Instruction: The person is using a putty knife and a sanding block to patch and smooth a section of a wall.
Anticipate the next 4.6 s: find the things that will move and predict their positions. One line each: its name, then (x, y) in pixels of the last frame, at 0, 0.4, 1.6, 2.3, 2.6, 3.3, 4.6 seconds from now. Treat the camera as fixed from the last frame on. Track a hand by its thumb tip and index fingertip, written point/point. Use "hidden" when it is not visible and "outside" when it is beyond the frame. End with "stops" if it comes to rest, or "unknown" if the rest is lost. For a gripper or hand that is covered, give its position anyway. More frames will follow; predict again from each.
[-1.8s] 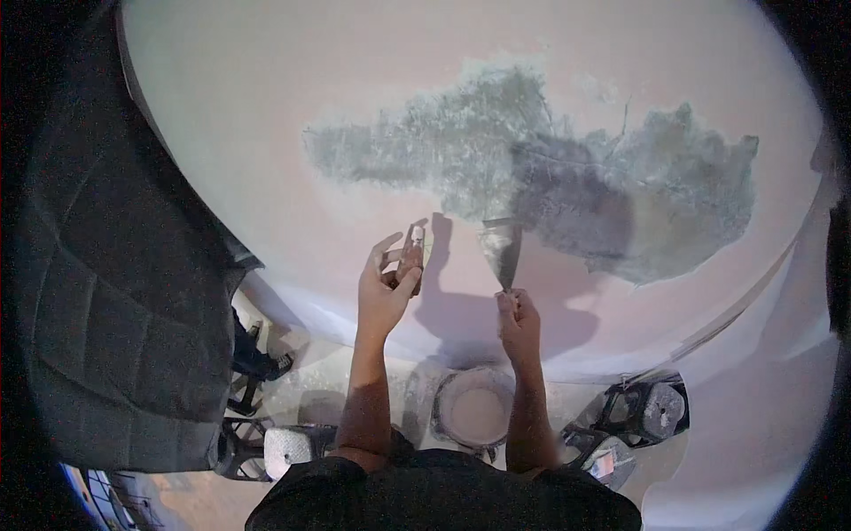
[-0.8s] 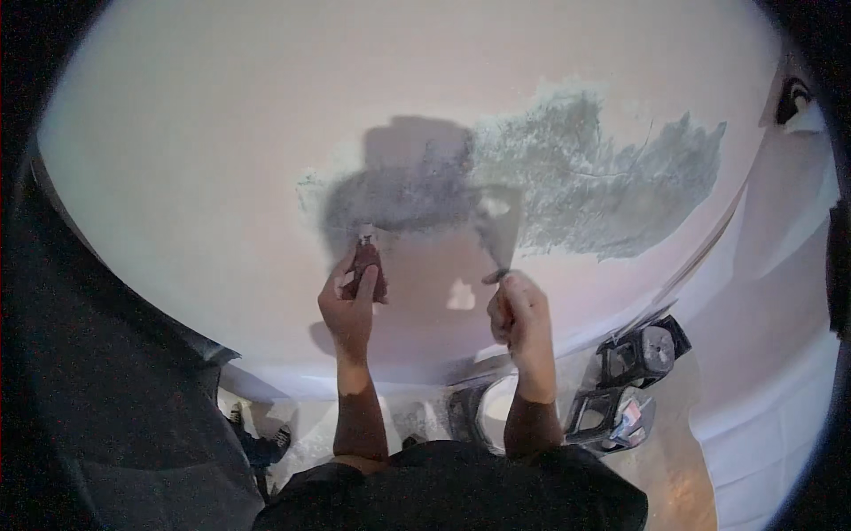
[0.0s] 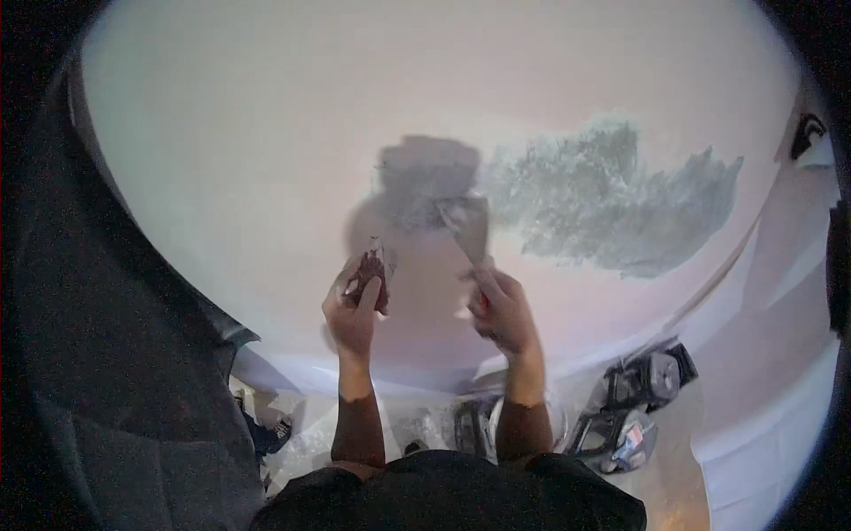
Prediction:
putty knife with orange handle: (476, 259) (452, 265) (425, 263) (408, 226) (411, 228) (411, 226) (472, 257)
left hand: (377, 277)/(365, 254) (388, 272)/(377, 253) (388, 274)/(382, 260) (366, 272)/(359, 258) (368, 275)/(360, 259) (366, 276)/(359, 261) (387, 290)/(377, 274)
right hand: (477, 260)/(461, 275) (457, 278)/(443, 295) (419, 268)/(412, 285) (407, 243)/(402, 265) (408, 236)/(403, 261) (405, 243)/(404, 265) (473, 272)/(467, 291)

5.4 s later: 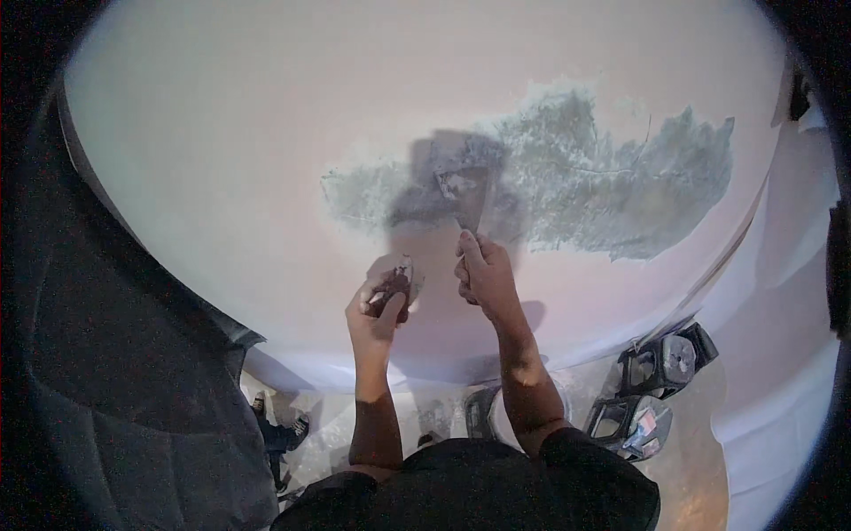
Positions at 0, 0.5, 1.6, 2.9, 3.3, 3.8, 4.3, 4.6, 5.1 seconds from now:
putty knife with orange handle: (469, 223) (468, 220) (472, 218) (613, 230) (666, 235) (692, 217) (713, 205) (714, 205) (667, 218)
small scraper with brown wooden handle: (398, 287) (384, 287) (394, 280) (442, 274) (541, 299) (603, 312) (563, 305) (580, 308) (640, 272)
left hand: (402, 297)/(395, 277) (386, 292)/(377, 274) (394, 285)/(388, 267) (443, 283)/(439, 265) (542, 304)/(534, 288) (605, 315)/(598, 302) (569, 306)/(555, 297) (587, 310)/(567, 299) (646, 272)/(631, 263)
right hand: (466, 235)/(463, 258) (467, 233)/(465, 256) (467, 233)/(467, 256) (609, 255)/(613, 228) (667, 249)/(674, 240) (689, 235)/(691, 214) (717, 205)/(718, 211) (708, 221)/(710, 203) (670, 248)/(670, 232)

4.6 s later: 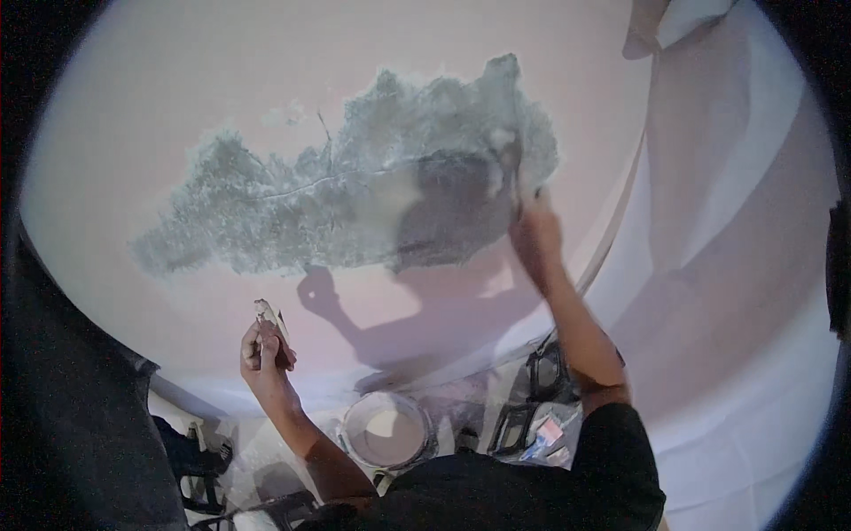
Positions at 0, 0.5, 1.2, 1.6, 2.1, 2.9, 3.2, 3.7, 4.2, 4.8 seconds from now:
putty knife with orange handle: (523, 183) (487, 212) (493, 197) (433, 241) (476, 248) (485, 234) (494, 155) (506, 120) (485, 143) (473, 149)
small scraper with brown wooden handle: (273, 332) (365, 288) (373, 296) (348, 303) (298, 326) (346, 317) (366, 301) (369, 299) (349, 306) (335, 321)
left hand: (269, 333)/(265, 323) (364, 287)/(354, 278) (368, 296)/(363, 288) (347, 305)/(341, 296) (294, 327)/(291, 318) (342, 322)/(339, 309) (362, 301)/(361, 290) (365, 299)/(366, 288) (345, 304)/(343, 294) (331, 322)/(329, 313)
right hand: (515, 205)/(517, 182) (497, 247)/(490, 228) (486, 231)/(494, 208) (446, 271)/(445, 266) (471, 274)/(468, 261) (480, 247)/(477, 261) (486, 171)/(484, 187) (500, 142)/(496, 164) (480, 152)/(479, 174) (479, 160)/(481, 180)

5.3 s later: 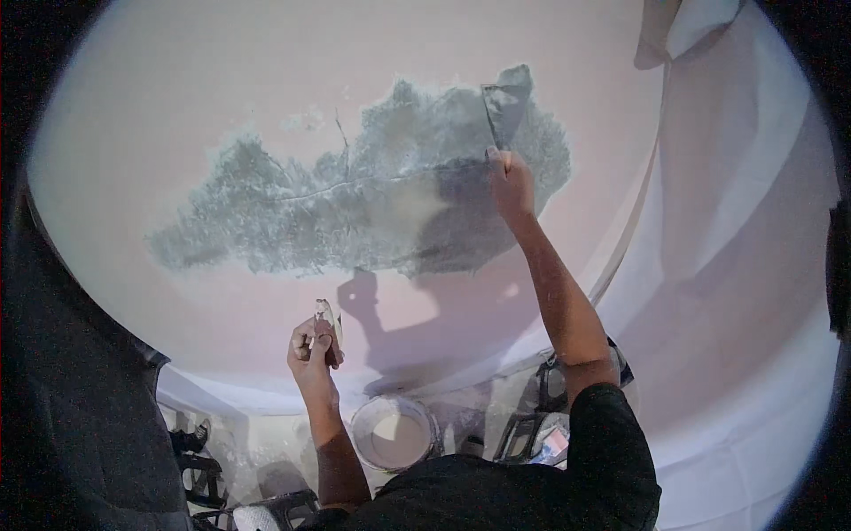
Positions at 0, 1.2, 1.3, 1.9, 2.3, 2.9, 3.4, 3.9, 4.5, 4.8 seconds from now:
putty knife with orange handle: (504, 142) (508, 136) (507, 133) (508, 138) (503, 132) (499, 128) (494, 131) (457, 149) stops
small scraper with brown wooden handle: (327, 331) (374, 82) (375, 81) (375, 76) stops
left hand: (325, 334)/(322, 325) (370, 99)/(369, 73) (374, 95)/(375, 67) stops
right hand: (488, 154)/(498, 175) (504, 146)/(509, 161) (501, 148)/(508, 164) (504, 145)/(513, 156) (500, 132)/(504, 151) (482, 123)/(496, 125) (481, 128)/(495, 135) (445, 135)/(446, 149) stops

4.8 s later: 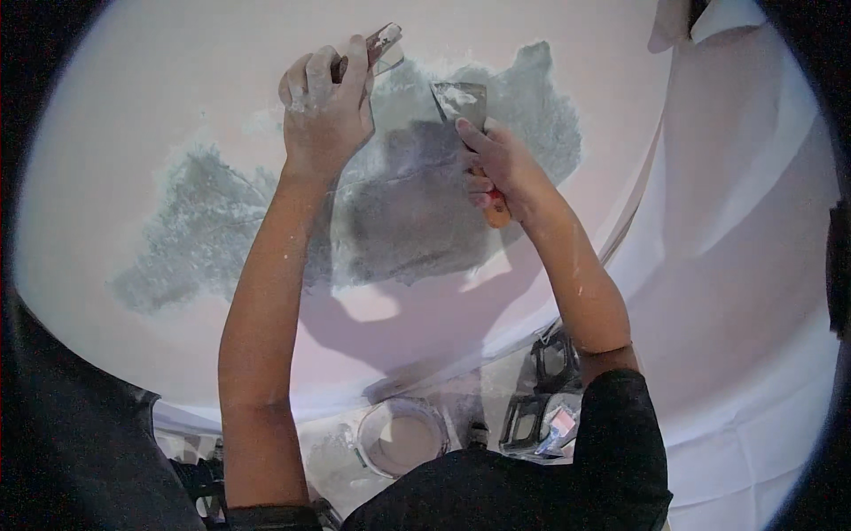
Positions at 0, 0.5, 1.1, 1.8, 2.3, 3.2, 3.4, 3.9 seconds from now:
putty knife with orange handle: (476, 143) (483, 132) (483, 144) (484, 136) (488, 136) stops
right hand: (459, 122)/(462, 142) (470, 115)/(473, 133) (466, 120)/(480, 146) (468, 114)/(474, 135) (467, 109)/(478, 133) stops

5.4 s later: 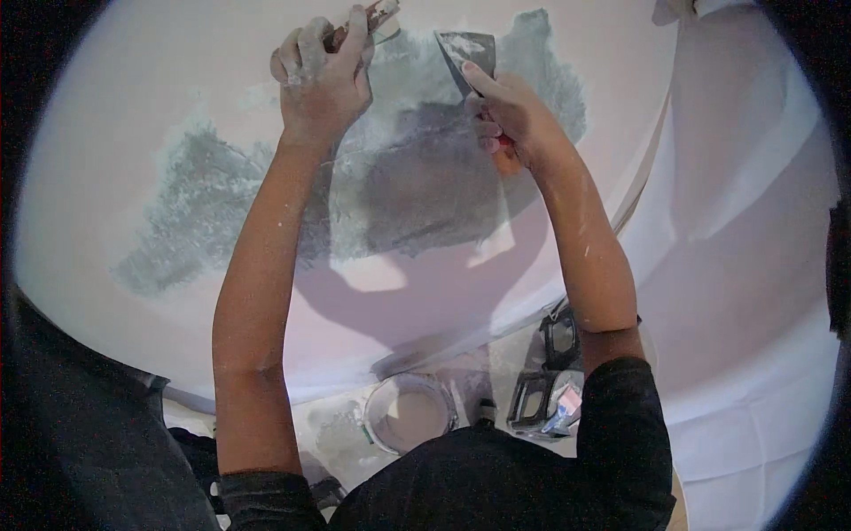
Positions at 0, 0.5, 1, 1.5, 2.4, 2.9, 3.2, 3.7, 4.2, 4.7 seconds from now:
putty knife with orange handle: (481, 93) (473, 90) (475, 89) (467, 73) (469, 100) (460, 91) (459, 84) (490, 128) (490, 108) (490, 102)
right hand: (464, 73)/(475, 98) (456, 68)/(468, 98) (458, 66)/(467, 91) (448, 53)/(455, 81) (454, 78)/(459, 99) (445, 68)/(458, 91) (443, 60)/(451, 90) (478, 104)/(482, 122) (473, 63)/(468, 87) (473, 56)/(472, 83)

